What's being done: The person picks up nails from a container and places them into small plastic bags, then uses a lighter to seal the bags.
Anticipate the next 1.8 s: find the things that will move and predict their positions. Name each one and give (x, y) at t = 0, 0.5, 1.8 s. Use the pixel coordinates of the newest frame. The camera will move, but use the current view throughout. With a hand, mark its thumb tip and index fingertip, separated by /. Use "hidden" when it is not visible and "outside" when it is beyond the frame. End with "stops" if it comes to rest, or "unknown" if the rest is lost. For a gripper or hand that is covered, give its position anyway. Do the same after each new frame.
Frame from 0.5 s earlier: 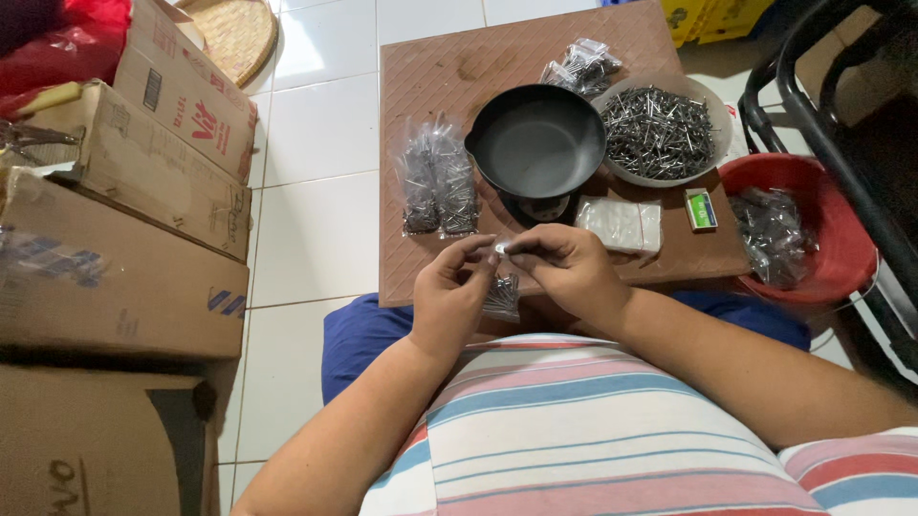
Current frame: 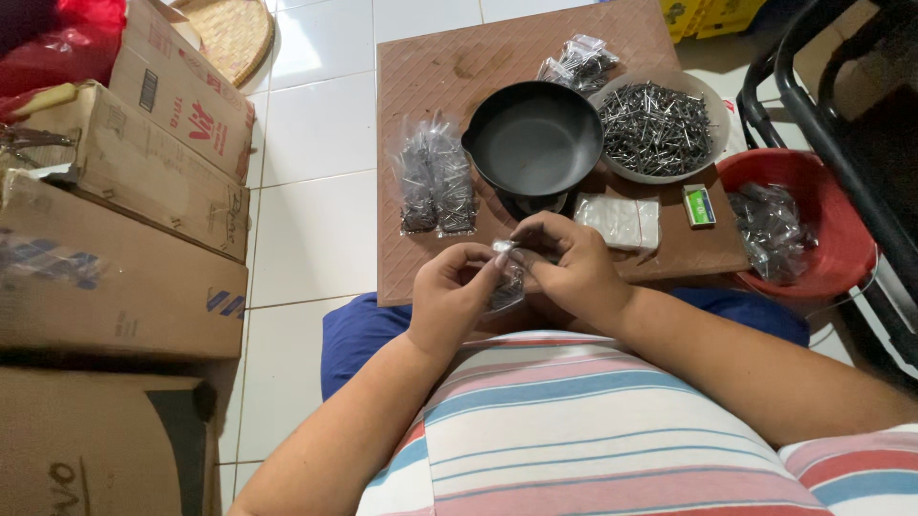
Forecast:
small clear plastic bag of nails: (505, 280) (508, 269) (512, 304)
left hand: (502, 255)/(498, 252) (495, 265)/(491, 255) (497, 284)/(505, 270)
right hand: (518, 254)/(508, 235) (521, 255)/(520, 238) (512, 275)/(503, 266)

